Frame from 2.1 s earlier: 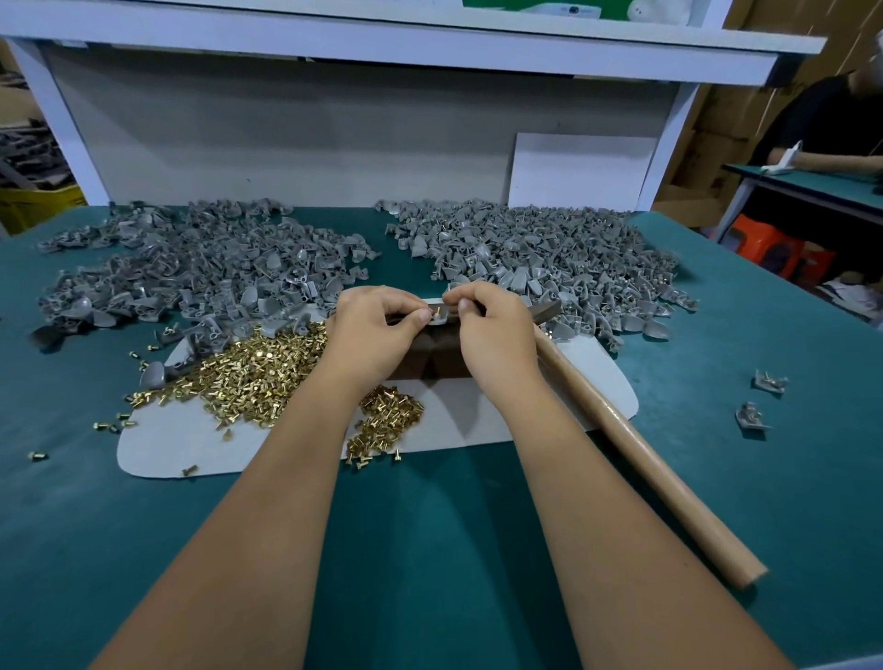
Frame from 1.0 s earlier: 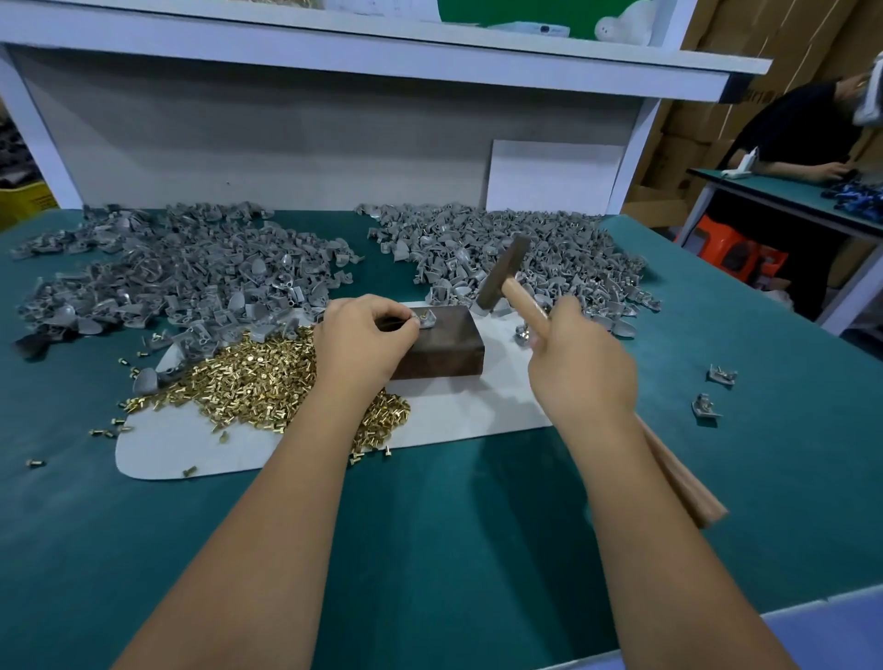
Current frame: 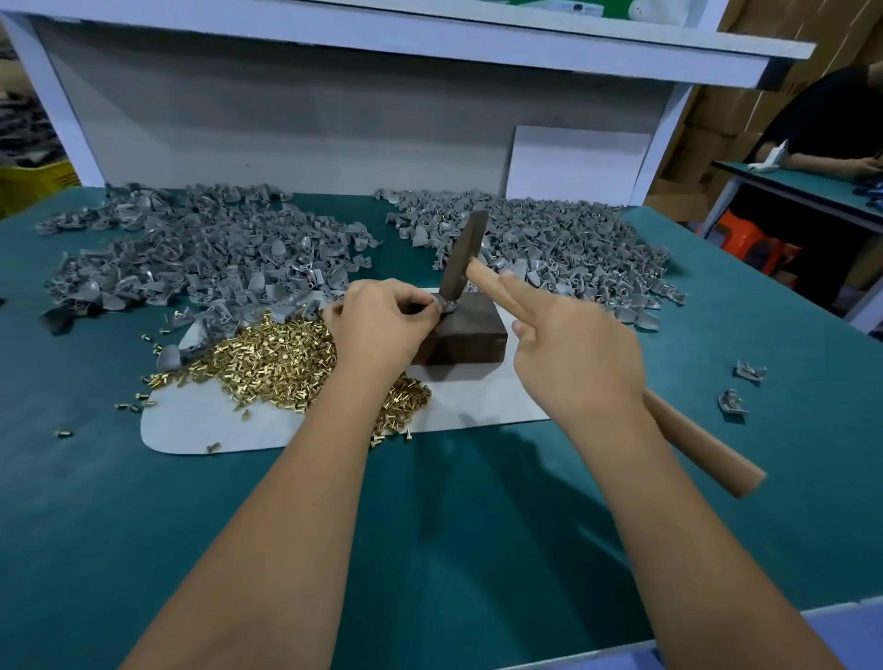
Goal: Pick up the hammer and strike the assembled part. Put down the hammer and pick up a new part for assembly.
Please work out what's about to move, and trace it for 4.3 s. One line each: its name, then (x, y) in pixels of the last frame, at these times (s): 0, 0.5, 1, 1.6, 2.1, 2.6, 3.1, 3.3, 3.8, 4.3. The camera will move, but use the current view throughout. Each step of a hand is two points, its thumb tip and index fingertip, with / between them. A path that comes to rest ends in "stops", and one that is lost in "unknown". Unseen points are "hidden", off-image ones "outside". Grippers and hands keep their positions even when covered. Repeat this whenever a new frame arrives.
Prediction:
hammer with wooden handle: (596, 359) (592, 365) (587, 365) (585, 370) (586, 372) (621, 378) (619, 407) (617, 413) (617, 417) (616, 422)
small grey plastic part: (444, 304) (446, 305) (443, 303) (444, 303) (444, 305) (440, 286) (441, 286) (447, 288) (446, 282) hidden
left hand: (438, 294)/(438, 308) (438, 291)/(437, 306) (435, 290)/(438, 302) (435, 290)/(437, 302) (434, 290)/(438, 297) (430, 283)/(431, 284) (433, 280)/(436, 282) (440, 283)/(441, 281) (441, 284)/(446, 275) (407, 277)/(425, 268)
right hand: (522, 313)/(502, 257) (528, 317)/(500, 249) (521, 323)/(500, 252) (526, 329)/(504, 249) (526, 331)/(505, 262) (579, 325)/(580, 278) (568, 353)/(563, 343) (561, 346)/(565, 340) (447, 270)/(442, 274) (465, 270)/(487, 229)

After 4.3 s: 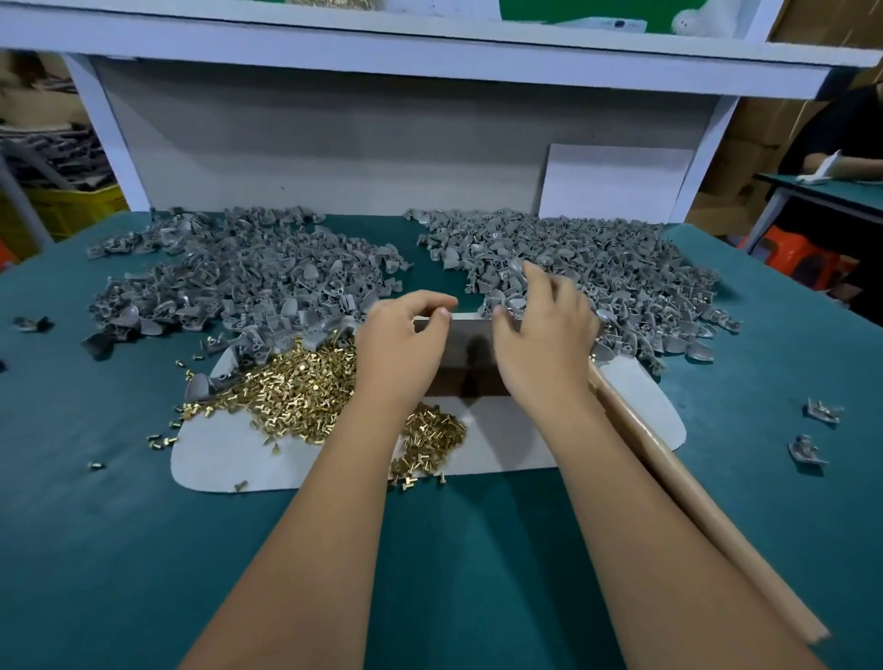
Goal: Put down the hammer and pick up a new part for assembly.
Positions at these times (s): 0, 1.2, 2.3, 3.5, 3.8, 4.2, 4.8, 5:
small grey plastic part: hidden (322, 299) (471, 327) stops
left hand: (442, 306)/(461, 297) (322, 301)/(319, 278) (448, 338)/(477, 306) (466, 332)/(468, 327) (469, 332)/(470, 326) (471, 335)/(474, 328) (474, 326)/(480, 330) (474, 328)/(479, 329)
right hand: (503, 299)/(527, 256) (367, 378)/(355, 376) (483, 308)/(482, 314) (478, 316)/(484, 323) stops

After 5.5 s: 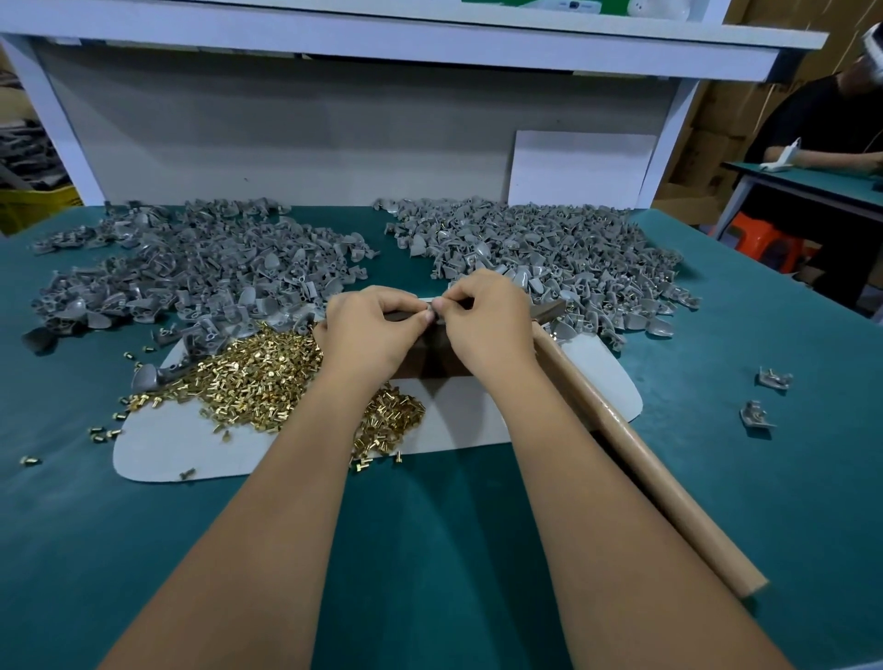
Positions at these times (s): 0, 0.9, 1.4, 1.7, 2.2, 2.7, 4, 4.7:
right hand: (437, 296)/(435, 306) (452, 301)/(443, 275) (444, 305)/(445, 252) (444, 308)/(445, 252) (448, 308)/(432, 274) (439, 304)/(436, 308) stops

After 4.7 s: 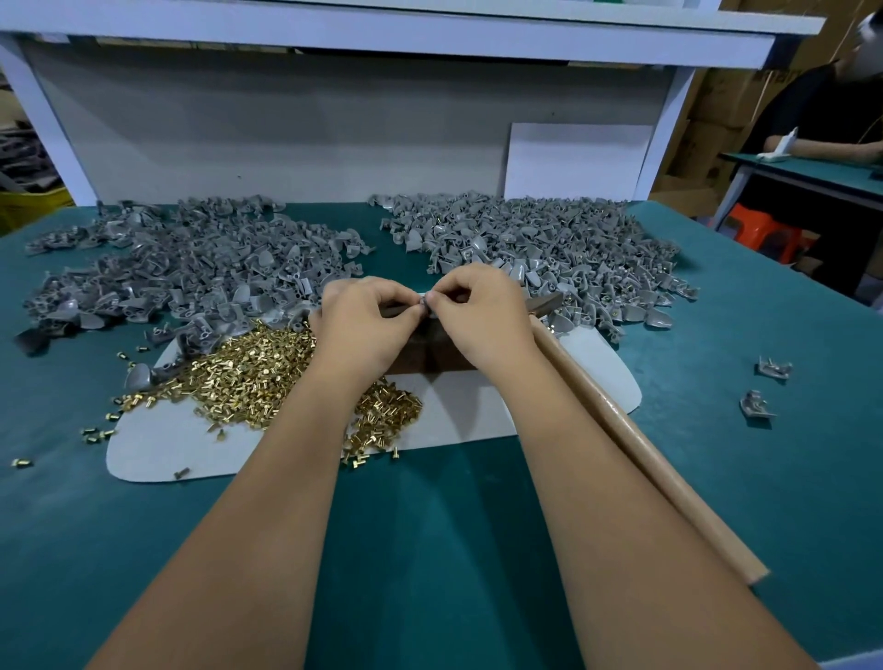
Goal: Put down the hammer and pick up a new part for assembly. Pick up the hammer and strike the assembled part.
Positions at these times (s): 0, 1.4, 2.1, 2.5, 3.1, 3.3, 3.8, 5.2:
hammer with wooden handle: (629, 434) (628, 418) (621, 353) (604, 340) (590, 350) (578, 350) (585, 340) (601, 332)
right hand: (428, 290)/(425, 301) (522, 304)/(516, 314) (543, 291)/(532, 266) (520, 291)/(488, 229) (509, 305)/(466, 229) (508, 304)/(476, 223) (521, 286)/(497, 215) (531, 277)/(505, 212)

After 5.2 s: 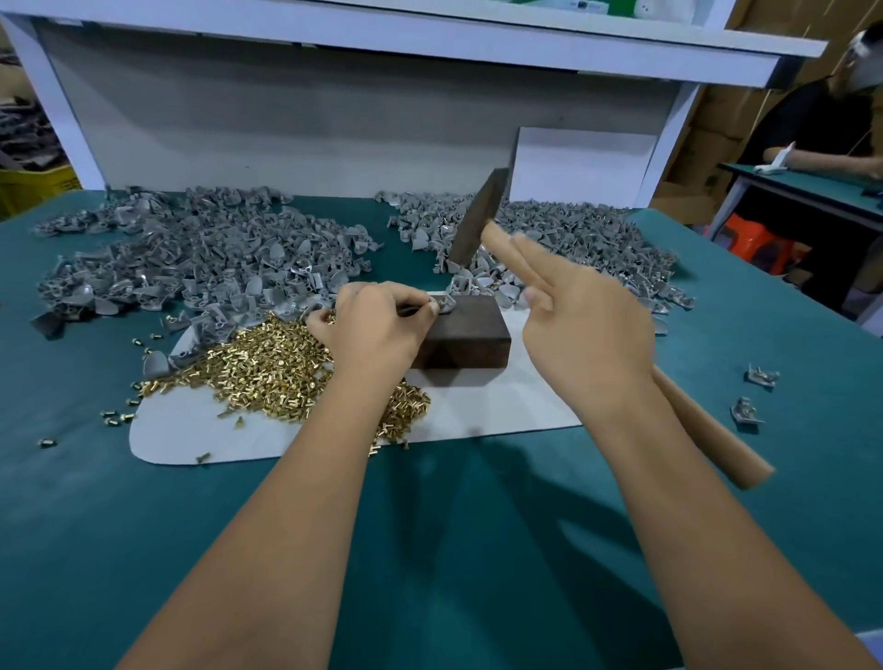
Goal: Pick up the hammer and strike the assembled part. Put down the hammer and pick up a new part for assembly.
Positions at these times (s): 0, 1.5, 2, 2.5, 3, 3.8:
hammer with wooden handle: (607, 340) (596, 404) stops
small grey plastic part: (444, 303) (466, 291) hidden hidden hidden hidden
left hand: (430, 294)/(435, 302) (457, 283)/(458, 275) (411, 287)/(426, 274) (300, 287)/(326, 261) (308, 322)/(328, 296) (423, 279)/(425, 275)
right hand: (541, 283)/(519, 221) (458, 300)/(461, 284) (432, 276)/(467, 226) (360, 352)/(368, 351) (344, 369)/(337, 373) (458, 288)/(450, 272)

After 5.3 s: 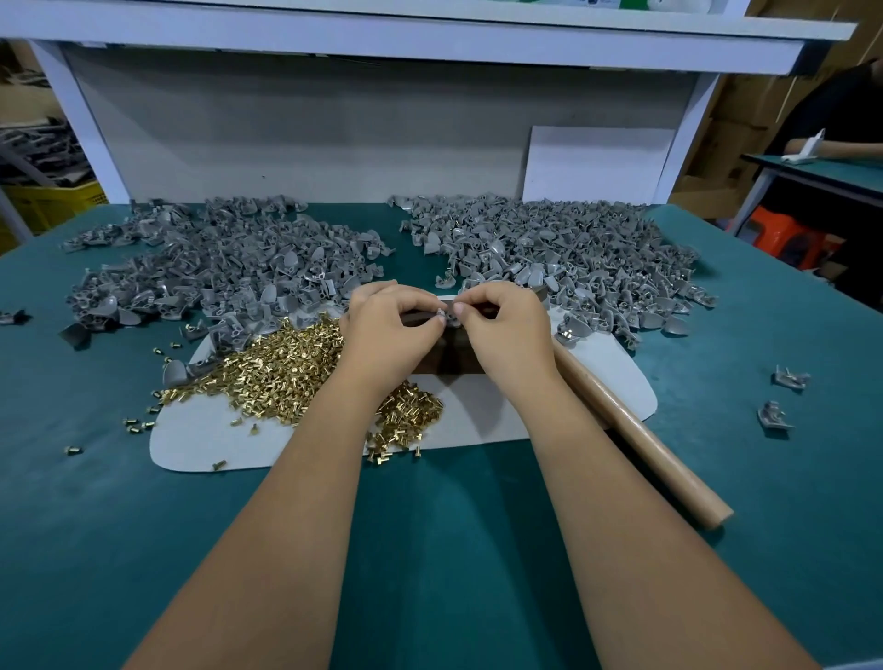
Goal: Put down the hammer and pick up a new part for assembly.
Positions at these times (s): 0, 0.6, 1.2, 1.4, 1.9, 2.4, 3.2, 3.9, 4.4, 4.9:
right hand: (455, 304)/(447, 304) (454, 306)/(447, 311) (452, 307)/(445, 314) (453, 302)/(449, 307) (453, 305)/(453, 309) (453, 303)/(452, 311) (456, 301)/(453, 314) (482, 297)/(453, 290) (461, 303)/(453, 312) (465, 304)/(459, 314)

